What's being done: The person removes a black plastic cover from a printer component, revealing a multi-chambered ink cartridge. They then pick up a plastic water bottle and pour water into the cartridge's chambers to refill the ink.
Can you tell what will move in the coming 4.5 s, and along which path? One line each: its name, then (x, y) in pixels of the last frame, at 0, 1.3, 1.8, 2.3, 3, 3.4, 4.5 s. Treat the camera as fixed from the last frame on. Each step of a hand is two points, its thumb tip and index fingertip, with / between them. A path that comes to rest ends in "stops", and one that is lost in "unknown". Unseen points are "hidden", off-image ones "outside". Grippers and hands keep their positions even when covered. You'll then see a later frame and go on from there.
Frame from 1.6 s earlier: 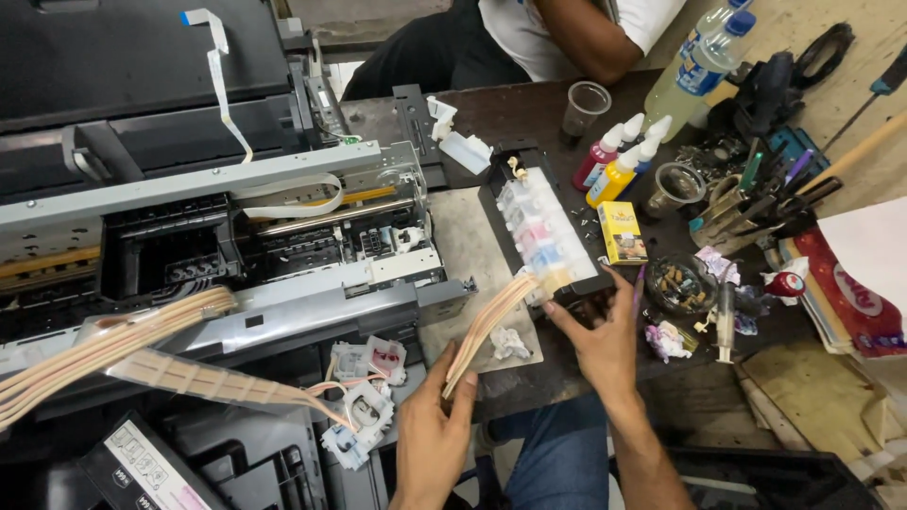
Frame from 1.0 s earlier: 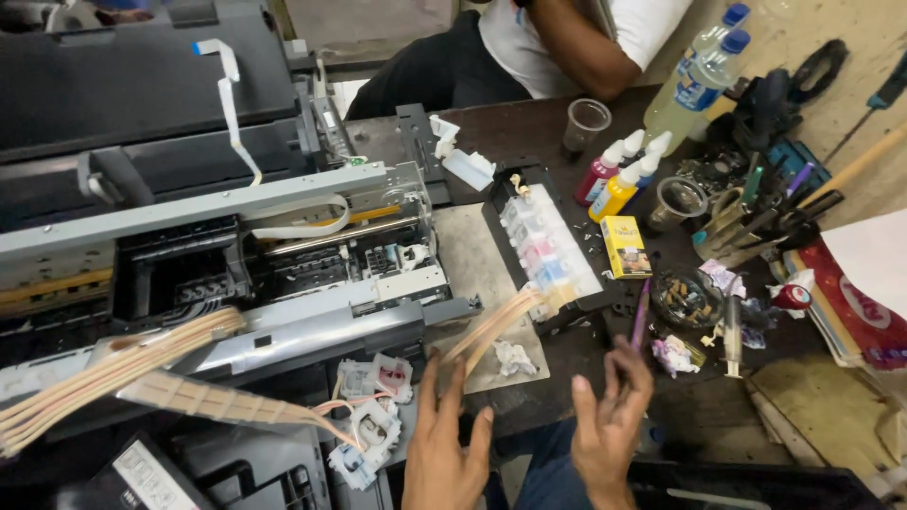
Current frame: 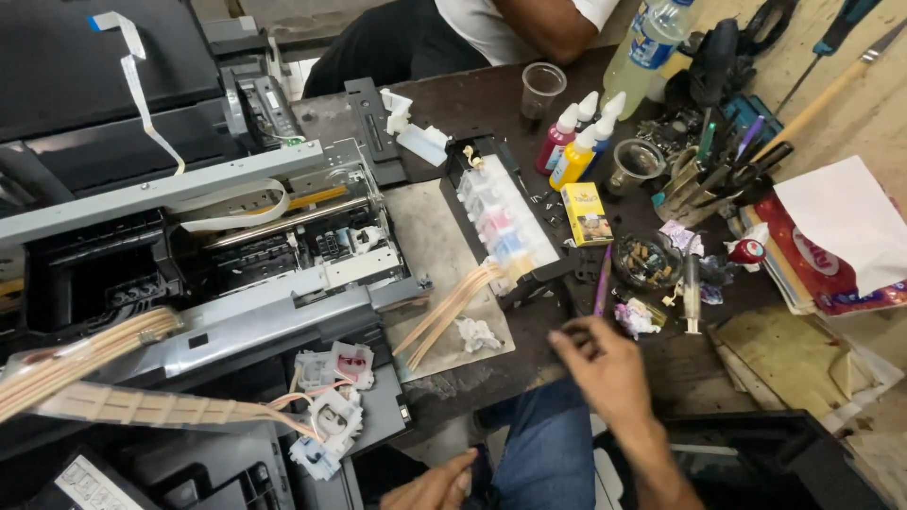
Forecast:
white tissue: (848, 220) (848, 220) hidden hidden (445, 191) (472, 174) (486, 187)
left hand: (459, 469)/(473, 449) (504, 495)/(521, 482) unknown

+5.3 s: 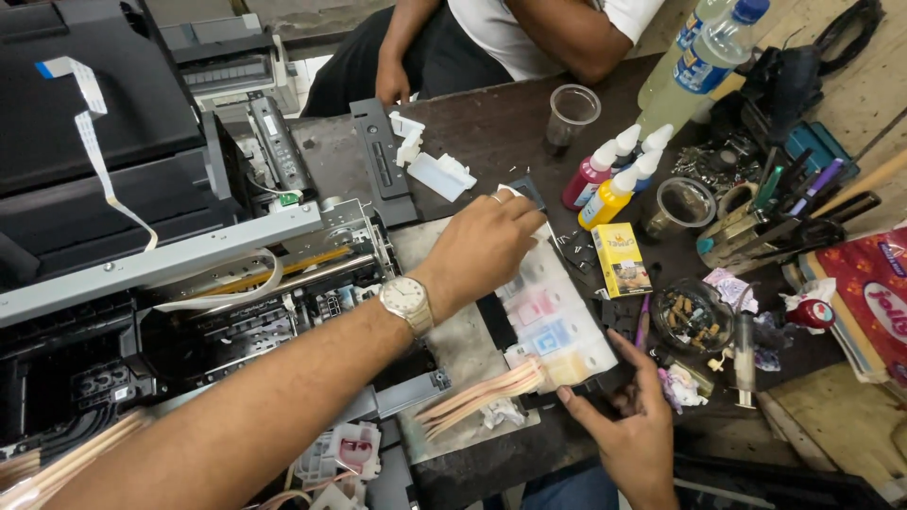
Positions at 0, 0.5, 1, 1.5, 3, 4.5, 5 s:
white tissue: (510, 195) (518, 200) (526, 229) (511, 201) hidden (531, 255) (524, 262)
left hand: (528, 239)/(532, 235) (495, 251)/(531, 237) (498, 224)/(514, 223) (517, 247)/(517, 254) (499, 233)/(515, 226) (522, 248)/(544, 247) (505, 244)/(534, 240)

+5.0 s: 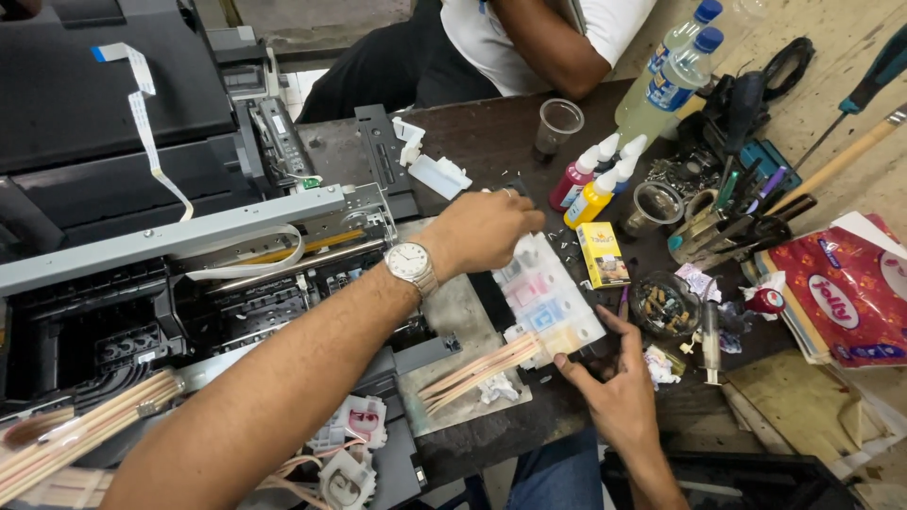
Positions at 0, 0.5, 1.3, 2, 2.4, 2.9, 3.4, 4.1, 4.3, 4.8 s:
white tissue: (522, 248) hidden hidden hidden (520, 207) hidden hidden (531, 241) (531, 234) (531, 219)
left hand: (505, 231)/(531, 229) (505, 217)/(517, 220) (496, 210)/(513, 216) (503, 212)/(520, 217) (495, 207)/(514, 207) (503, 228)/(521, 233) (527, 245)/(536, 253) (509, 234)/(541, 231) (507, 228)/(535, 227) (508, 221)/(526, 213)

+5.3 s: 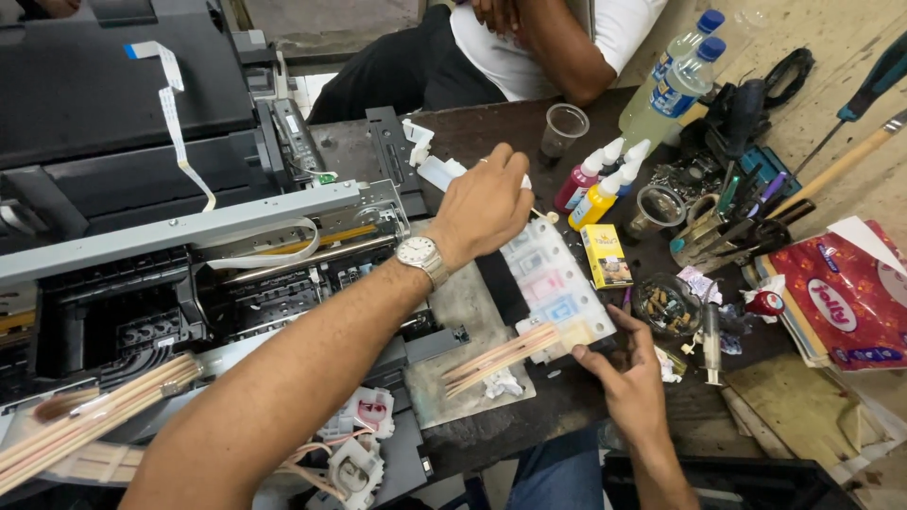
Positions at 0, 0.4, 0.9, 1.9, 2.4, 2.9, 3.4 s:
short bundle of ink tubes: (499, 357) (499, 357) (499, 357) (499, 357) (499, 357) (471, 379) (487, 392)
white tissue: (524, 183) (525, 206) hidden hidden hidden hidden outside
left hand: (526, 185)/(517, 186) (530, 207)/(512, 210) (543, 239)/(518, 234) (562, 246)/(542, 231) unknown
right hand: (578, 351)/(609, 309) (583, 350)/(612, 306) (563, 353)/(609, 304) (638, 406)/(634, 410) (562, 453)/(565, 455) (480, 402)/(481, 344) (504, 400)/(509, 358)

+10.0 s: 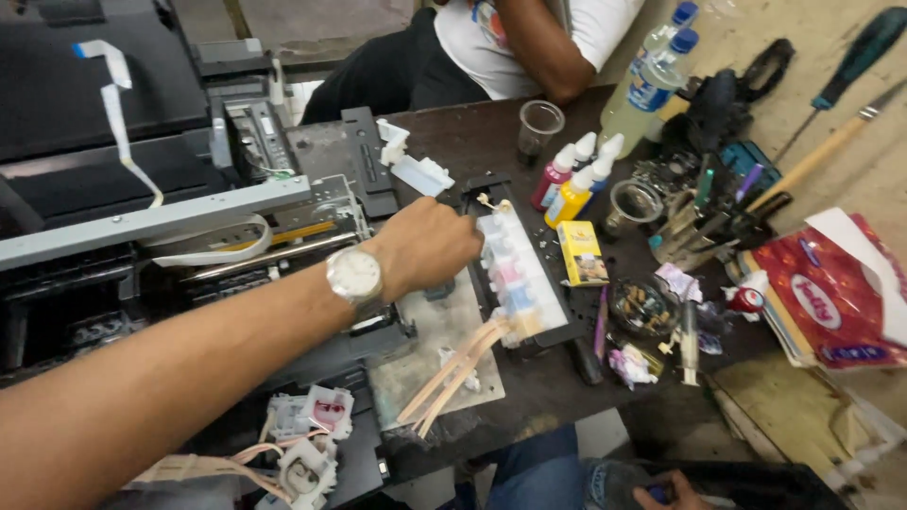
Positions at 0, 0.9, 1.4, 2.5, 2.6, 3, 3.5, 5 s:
small black plastic cover: (441, 288) (441, 288) (441, 288) (441, 288) (441, 288) (441, 288) (441, 288) (483, 288)
large clear water bottle: (621, 487) outside outside (601, 445) (604, 441) (615, 452) (620, 437) (614, 431)
blue bottle cap: (656, 494) outside (786, 471) (689, 435) (689, 428) hidden hidden hidden
left hand: (460, 242)/(449, 256) outside outside/(667, 419) (678, 477)/(672, 416) (696, 474)/(669, 394) (732, 383)/(640, 408) (509, 231)/(464, 249) (449, 253)/(449, 258)
right hand: (637, 493)/(659, 491) outside outside/(706, 401) (559, 492)/(611, 411) (557, 483)/(598, 424) (558, 461)/(652, 409) (564, 467)/(652, 411) (577, 483)/(647, 421)

